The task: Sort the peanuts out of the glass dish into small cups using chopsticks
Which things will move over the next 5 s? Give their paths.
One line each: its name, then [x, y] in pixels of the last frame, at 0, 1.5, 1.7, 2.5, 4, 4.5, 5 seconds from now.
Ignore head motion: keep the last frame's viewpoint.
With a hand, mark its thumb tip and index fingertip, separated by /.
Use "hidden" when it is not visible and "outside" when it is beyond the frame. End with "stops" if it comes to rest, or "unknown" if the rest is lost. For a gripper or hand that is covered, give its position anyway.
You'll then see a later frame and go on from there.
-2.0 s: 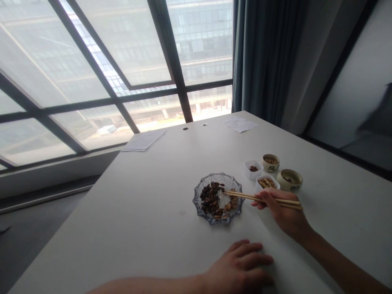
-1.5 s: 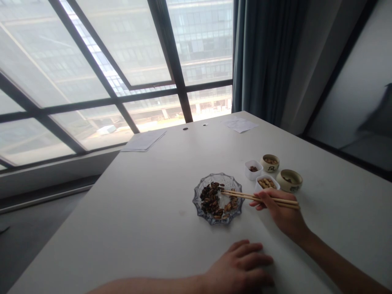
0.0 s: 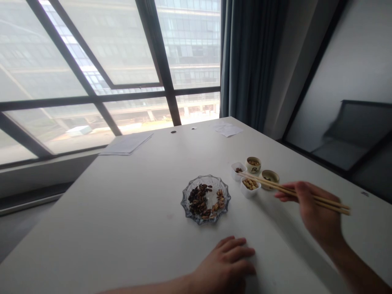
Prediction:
pair of wooden chopsticks: [293, 192] [324, 186] [325, 191] [238, 194] [243, 195] [245, 194] [278, 178]
small brown nut: hidden hidden hidden hidden [209, 186] [211, 183] [238, 163]
left hand: [248, 283]/[254, 274] [249, 285]/[254, 276] [249, 284]/[254, 276] [254, 287]/[254, 275] stops
right hand: [292, 181]/[283, 184] [333, 181]/[322, 183] [330, 182]/[319, 184] [233, 190]/[231, 200] [239, 193]/[235, 196] [244, 188]/[239, 192] [276, 166]/[270, 171]

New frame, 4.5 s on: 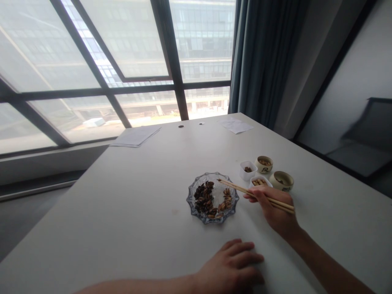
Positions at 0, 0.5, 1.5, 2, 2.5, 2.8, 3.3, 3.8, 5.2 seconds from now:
pair of wooden chopsticks: [256, 195] [295, 181] [251, 205] [287, 180] [288, 179] [256, 200] [251, 203] [325, 177] [343, 182]
small brown nut: [219, 180] [248, 161] hidden hidden hidden hidden hidden hidden hidden
right hand: [255, 189]/[248, 193] [294, 167]/[285, 173] [252, 195]/[243, 204] [300, 167]/[282, 176] [297, 167]/[282, 176] [260, 186]/[251, 197] [253, 190]/[247, 200] [332, 160]/[316, 172] [359, 164]/[345, 180]

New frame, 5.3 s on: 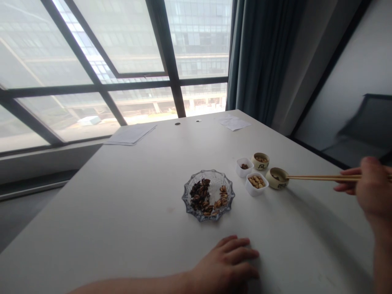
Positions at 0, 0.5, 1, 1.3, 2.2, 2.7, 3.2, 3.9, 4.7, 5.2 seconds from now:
pair of wooden chopsticks: [339, 177] [325, 174] [256, 204] [248, 205] [331, 169] [324, 174] [251, 201] [290, 176] [254, 199] [255, 198]
right hand: [358, 159]/[342, 175] [337, 158]/[319, 171] [256, 190]/[249, 202] [249, 193]/[242, 204] [355, 153]/[339, 167] [326, 157]/[311, 169] [253, 188]/[246, 199] [297, 162]/[282, 171] [255, 187]/[248, 198] [259, 183]/[250, 194]

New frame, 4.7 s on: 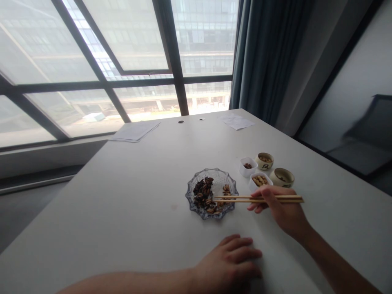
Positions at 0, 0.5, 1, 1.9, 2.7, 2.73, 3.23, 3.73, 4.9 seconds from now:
pair of wooden chopsticks: [258, 198] [260, 198] [294, 177] [278, 184] [244, 203] [244, 203] [245, 203] [244, 204] [352, 189]
right hand: [260, 186]/[252, 197] [264, 183]/[254, 193] [306, 164]/[287, 172] [286, 173]/[272, 179] [248, 200]/[240, 204] [246, 200]/[239, 204] [249, 195]/[240, 202] [245, 199]/[238, 205] [385, 184]/[363, 195]

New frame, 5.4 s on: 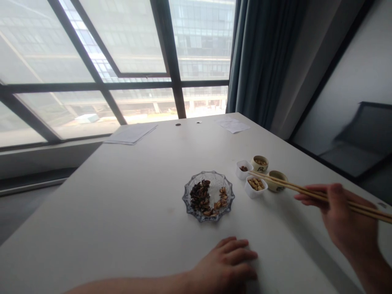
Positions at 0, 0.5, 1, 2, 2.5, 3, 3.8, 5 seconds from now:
pair of wooden chopsticks: [320, 197] [237, 206] [232, 200] [238, 201] [295, 174] [329, 179] [264, 198] [239, 180]
right hand: [323, 183]/[307, 190] [234, 200]/[229, 210] [237, 189]/[228, 199] [243, 191]/[234, 198] [308, 159]/[293, 171] [338, 169]/[333, 175] [254, 181]/[251, 197] [225, 169]/[232, 186]

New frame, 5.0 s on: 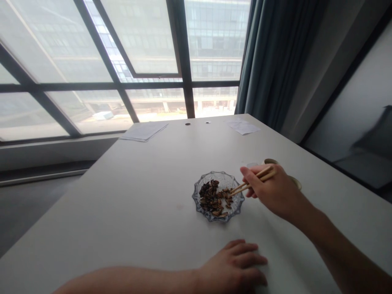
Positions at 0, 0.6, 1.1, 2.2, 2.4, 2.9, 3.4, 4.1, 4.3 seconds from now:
pair of wooden chopsticks: [252, 181] [244, 189] [260, 199] [278, 202] [309, 189] [297, 192] [259, 206] [259, 202] [262, 202]
small brown nut: hidden hidden hidden [230, 180] [253, 160] hidden hidden hidden hidden
right hand: [237, 169]/[243, 188] [232, 178]/[242, 198] [257, 187]/[252, 197] [276, 189]/[266, 194] [310, 176]/[295, 180] [298, 181]/[284, 183] [252, 195]/[251, 212] [255, 192]/[249, 201] [259, 192]/[253, 199]

